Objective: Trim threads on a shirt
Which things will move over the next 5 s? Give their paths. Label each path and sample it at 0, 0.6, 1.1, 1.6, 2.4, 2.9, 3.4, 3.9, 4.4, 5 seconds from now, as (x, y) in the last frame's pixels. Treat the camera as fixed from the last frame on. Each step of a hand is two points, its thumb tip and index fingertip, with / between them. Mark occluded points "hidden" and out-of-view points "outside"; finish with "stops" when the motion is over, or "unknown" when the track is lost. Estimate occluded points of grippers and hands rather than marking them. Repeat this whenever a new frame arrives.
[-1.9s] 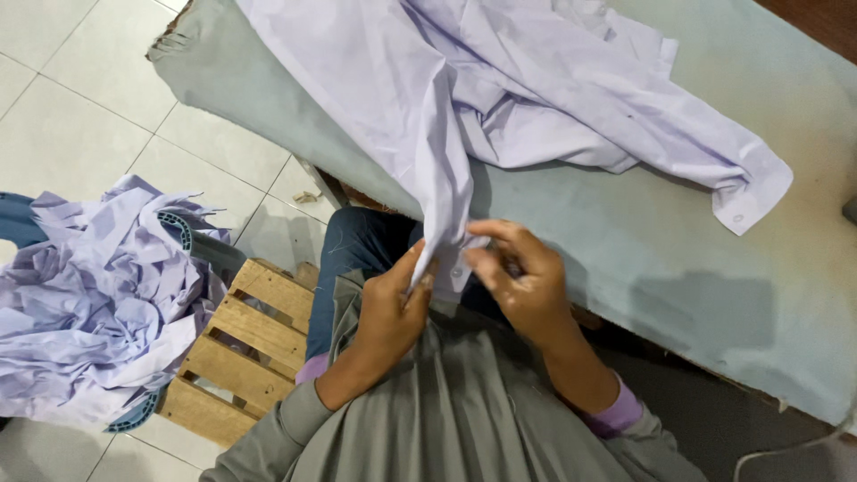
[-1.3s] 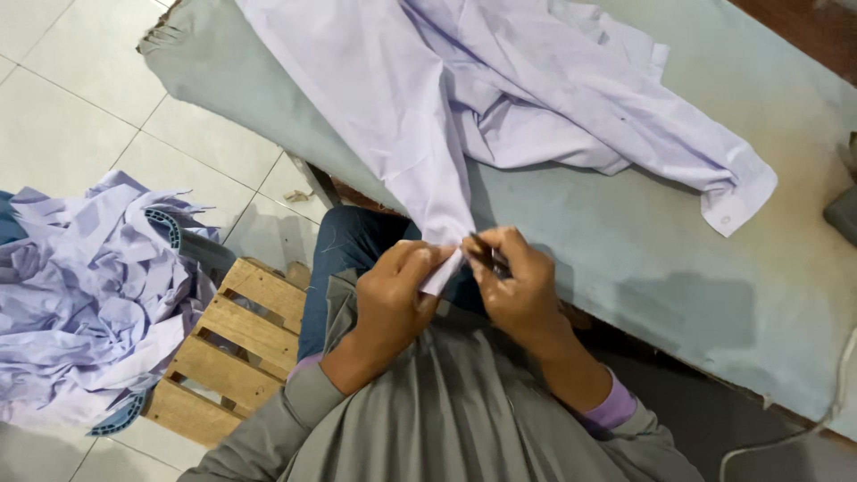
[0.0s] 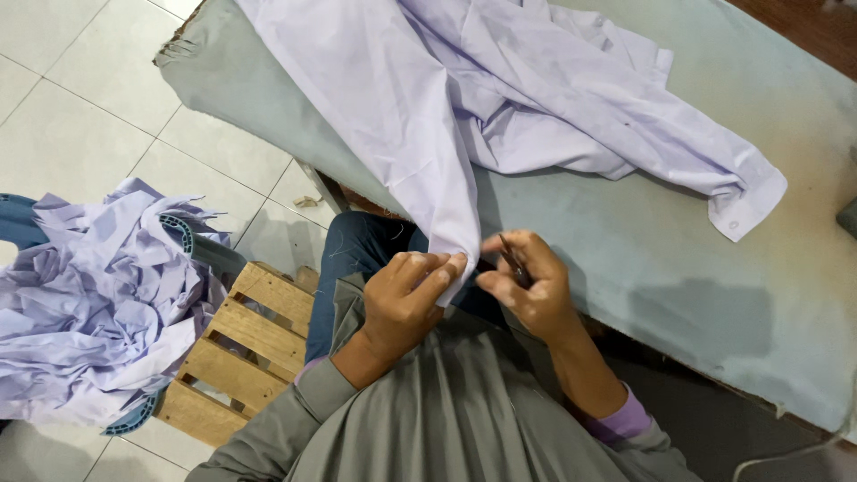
lavender long-sleeved shirt: (482, 91) (469, 83) (467, 55) (442, 42) (499, 50) (481, 85) (518, 88) (496, 107) (510, 102) (501, 106)
black thread snips: (516, 265) (777, 215) (833, 193) (839, 180) (848, 157) outside (751, 233) (567, 208) (543, 223) (541, 237)
left hand: (447, 268)/(457, 269) (415, 174)/(384, 102) (358, 41)/(365, 23) (495, 73)/(475, 77) (473, 139)/(475, 143) outside (555, 188)/(559, 181) (439, 129)/(448, 113) (446, 143)/(446, 120) (429, 221)/(450, 258)
right hand: (479, 269)/(485, 252) (747, 207)/(738, 202) (790, 181)/(807, 182) outside/(815, 20) (812, 172)/(800, 171) (814, 232)/(788, 231) (700, 243)/(705, 198) (531, 215)/(539, 215) (524, 227)/(538, 191) (520, 235)/(529, 214)

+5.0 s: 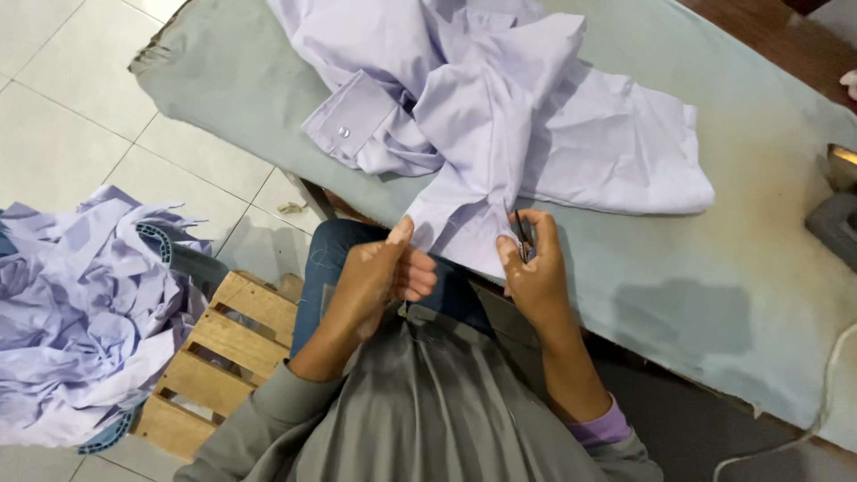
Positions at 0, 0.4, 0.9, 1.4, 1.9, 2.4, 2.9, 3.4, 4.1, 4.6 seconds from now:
black thread snips: (522, 237) (525, 236) (538, 242) (501, 233) (497, 232) (529, 251) (485, 263) (502, 264) (502, 274) (504, 267)
left hand: (412, 220)/(433, 258) (406, 224)/(429, 250) (417, 227)/(412, 238) (439, 230)/(429, 229) (453, 237)/(450, 228) (440, 228)/(441, 227) (443, 231)/(447, 234) (448, 226)/(447, 228) (439, 231)/(451, 240) (453, 234)/(466, 243)
right hand: (502, 235)/(511, 214) (503, 234)/(510, 215) (509, 230)/(523, 213) (465, 234)/(463, 233) (463, 235)/(468, 241) (508, 254)/(486, 249) (461, 264)/(467, 256) (470, 258)/(480, 249) (482, 277)/(483, 270) (489, 262)/(489, 261)

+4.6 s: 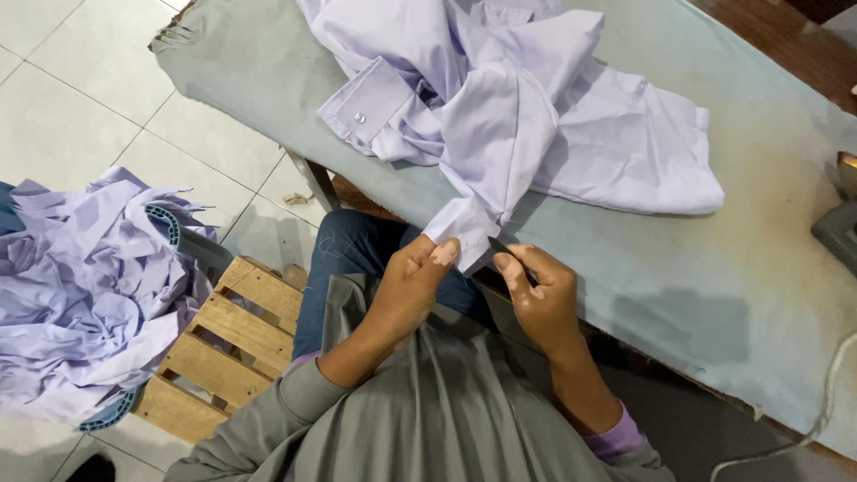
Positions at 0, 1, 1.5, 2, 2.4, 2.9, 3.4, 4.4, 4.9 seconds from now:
black thread snips: (514, 261) (507, 270) (519, 283) (538, 285) (517, 280) (516, 277) (505, 273) (489, 263) (495, 263)
left hand: (469, 224)/(480, 234) (460, 251)/(468, 269) (456, 260)/(466, 274) (462, 246)/(473, 252) (468, 252)/(479, 261) (474, 264)/(461, 303) (466, 251)/(461, 281) (437, 233)/(449, 234) (448, 243)/(457, 266)
right hand: (500, 256)/(500, 255) (482, 248)/(483, 247) (483, 268)/(493, 272) (520, 281)/(521, 278) (508, 278)/(515, 274) (507, 275)/(512, 273) (476, 265)/(482, 251) (471, 265)/(483, 256) (479, 263)/(490, 261)

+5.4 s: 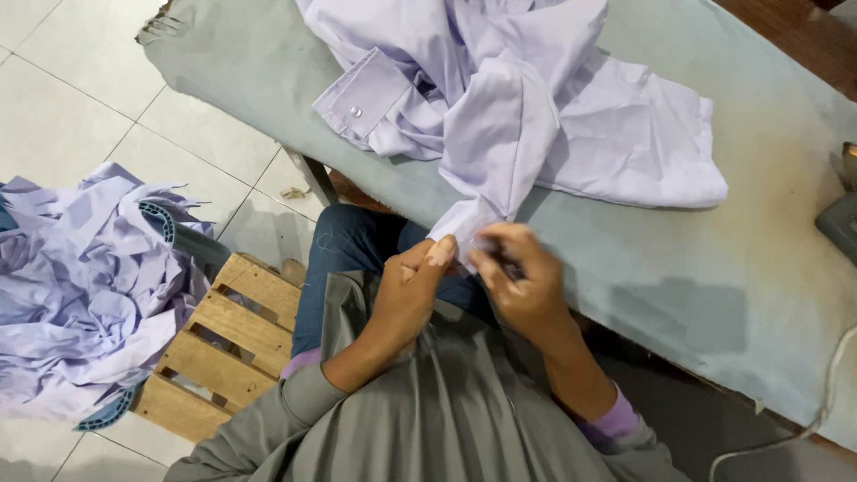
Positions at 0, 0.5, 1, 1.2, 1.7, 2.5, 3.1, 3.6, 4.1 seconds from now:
black thread snips: (502, 258) (502, 250) (505, 252) (473, 234) (490, 234) (485, 256) (497, 256) (500, 247) (510, 252)
left hand: (454, 233)/(462, 256) (403, 220)/(418, 219) (394, 217)/(415, 215) (395, 218)/(409, 246) (420, 221)/(429, 220) (453, 242)/(454, 231) (437, 231)/(446, 232) (443, 236)/(454, 235) (437, 229)/(446, 230)
right hand: (470, 252)/(482, 237) (465, 247)/(463, 247) (454, 238)/(459, 245) (450, 224)/(446, 216) (467, 218)/(469, 211) (469, 237)/(472, 242) (482, 260)/(492, 246) (482, 249)/(492, 239) (465, 254)/(478, 246)

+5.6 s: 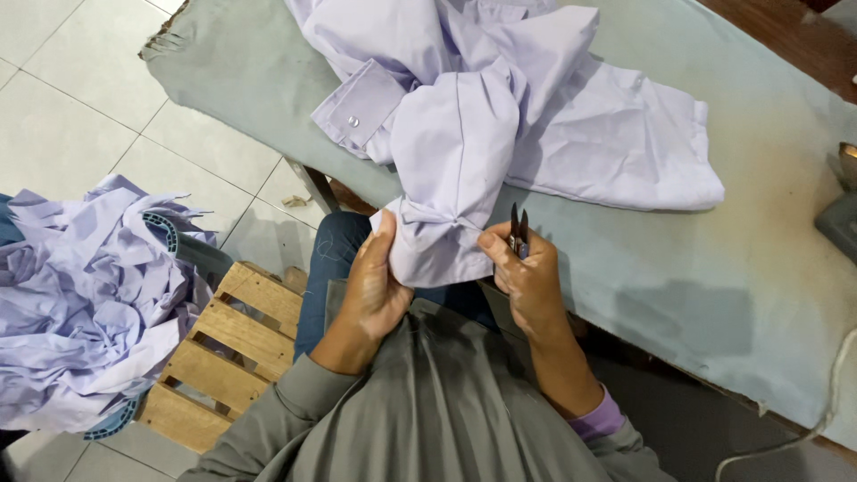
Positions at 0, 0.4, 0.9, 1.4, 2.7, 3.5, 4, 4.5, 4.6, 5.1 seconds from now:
black thread snips: (518, 232) (515, 241) (503, 258) (536, 243) (495, 283) (510, 268) (512, 265) (528, 295) (512, 279) (525, 289)
left hand: (387, 213)/(412, 207) (399, 240)/(417, 235) (461, 262)/(449, 250) (442, 253)/(446, 259) (459, 251)/(462, 276) (440, 233)/(450, 234) (447, 233)/(457, 235) (438, 232)/(449, 237) (442, 230)/(453, 235) (448, 245)/(445, 242)
right hand: (484, 234)/(487, 238) (481, 245)/(481, 251) (468, 254)/(469, 252) (500, 241)/(500, 246) (477, 271)/(474, 265) (495, 268)/(505, 255) (498, 261)/(503, 257) (487, 284)/(497, 301) (487, 272)/(496, 270) (489, 285)/(481, 292)

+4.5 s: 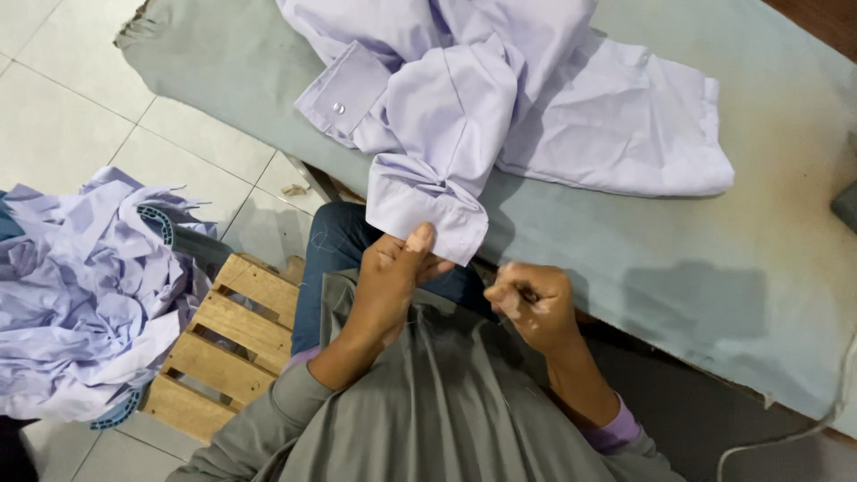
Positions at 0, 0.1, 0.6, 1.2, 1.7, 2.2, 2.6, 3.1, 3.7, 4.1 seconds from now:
black thread snips: (525, 292) (508, 275) (521, 286) (497, 298) (521, 258) (503, 315) (513, 269) (514, 266) (522, 265) (513, 271)
left hand: (432, 227)/(444, 231) (435, 225)/(447, 229) (442, 240)/(440, 236) (444, 248)/(441, 258) (463, 250)/(452, 259) (451, 263)/(445, 257) (453, 266)/(446, 269) (455, 267)/(448, 267) (460, 264)/(454, 254) (463, 252)/(451, 239)
right hand: (482, 281)/(493, 297) (482, 268)/(492, 266) (484, 281)/(476, 288) (469, 300)/(463, 290) (494, 258)/(502, 250) (468, 318)/(467, 300) (500, 268)/(508, 253) (502, 264)/(508, 255) (502, 260)/(510, 253) (499, 270)/(508, 259)

